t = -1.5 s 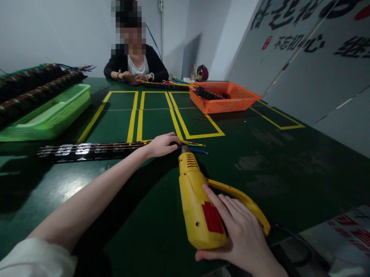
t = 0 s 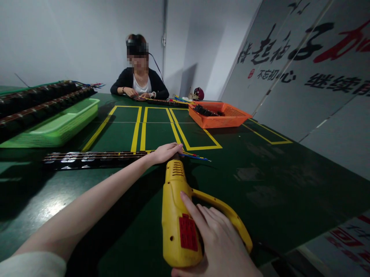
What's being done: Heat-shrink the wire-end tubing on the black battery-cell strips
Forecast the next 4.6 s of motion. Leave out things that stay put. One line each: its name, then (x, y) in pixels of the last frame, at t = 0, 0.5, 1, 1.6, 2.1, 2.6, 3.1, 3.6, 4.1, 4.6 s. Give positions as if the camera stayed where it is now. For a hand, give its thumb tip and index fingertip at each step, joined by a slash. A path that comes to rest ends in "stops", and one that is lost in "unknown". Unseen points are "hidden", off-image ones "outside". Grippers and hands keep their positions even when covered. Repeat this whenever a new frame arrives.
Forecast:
yellow heat gun: (179, 213) (211, 211) (217, 212) (184, 212) (209, 212) (195, 212) (180, 211) (202, 211) (210, 212) (180, 210)
left hand: (183, 144)/(183, 156) (184, 147)/(183, 156) (178, 160)/(180, 155) (176, 159)/(179, 155) (178, 156)/(178, 155) (177, 156)/(178, 155) (175, 159)/(179, 155) (177, 157)/(179, 153) (176, 151)/(175, 155) (176, 151)/(178, 150)
right hand: outside/(182, 192) (212, 258)/(218, 192) (217, 257)/(231, 195) (186, 248)/(194, 189) (208, 264)/(218, 193) unknown

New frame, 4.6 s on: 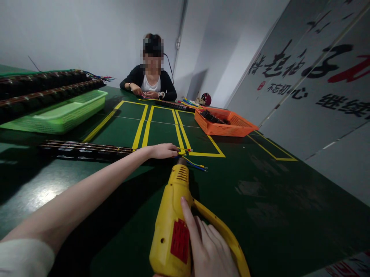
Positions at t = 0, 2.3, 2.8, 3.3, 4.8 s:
yellow heat gun: (175, 218) hidden hidden (196, 220) (193, 214)
black battery-cell strip with wires: (111, 152) (122, 154) (119, 154) (115, 153) (112, 151)

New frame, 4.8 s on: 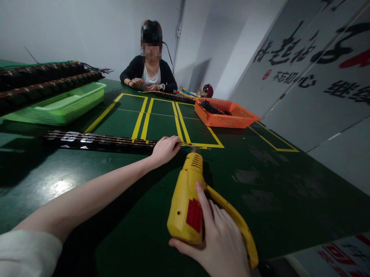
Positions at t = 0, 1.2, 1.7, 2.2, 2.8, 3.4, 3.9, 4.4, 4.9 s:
yellow heat gun: (188, 197) (200, 195) (175, 193) (192, 195) (184, 193) (180, 194) (200, 197) (173, 194) (192, 198)
right hand: (173, 238)/(200, 182) (185, 230)/(212, 181) (157, 236)/(186, 178) (179, 237)/(204, 181) (168, 231)/(196, 179) (166, 238)/(193, 179) (187, 230)/(213, 182) (154, 238)/(184, 179) (179, 239)/(205, 183)

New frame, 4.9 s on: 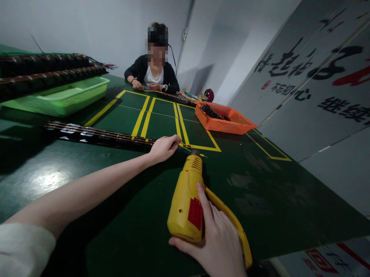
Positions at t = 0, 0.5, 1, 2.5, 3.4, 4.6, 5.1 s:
yellow heat gun: (188, 197) (192, 196) (171, 194) (182, 193) (166, 193) (166, 191) (178, 192)
right hand: (173, 236)/(201, 183) (173, 231)/(205, 184) (149, 237)/(183, 179) (163, 232)/(195, 180) (144, 243)/(178, 179) (144, 236)/(177, 177) (160, 231)/(190, 179)

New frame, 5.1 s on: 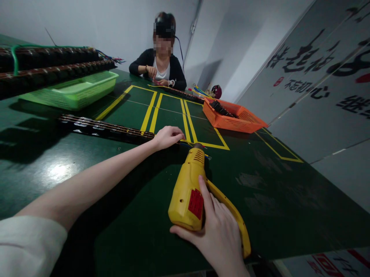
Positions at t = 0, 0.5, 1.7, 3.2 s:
right hand: (172, 226)/(202, 176) (171, 223)/(205, 177) (177, 227)/(211, 179) (170, 228)/(205, 178)

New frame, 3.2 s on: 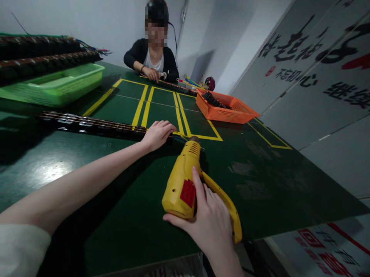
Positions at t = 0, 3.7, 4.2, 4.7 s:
yellow heat gun: (184, 179) (146, 187) stops
black battery-cell strip with wires: (110, 129) (239, 103) (231, 102) (231, 102)
right hand: (164, 216)/(196, 167) (256, 109)/(266, 105) (254, 103)/(259, 102) (252, 105)/(259, 101)

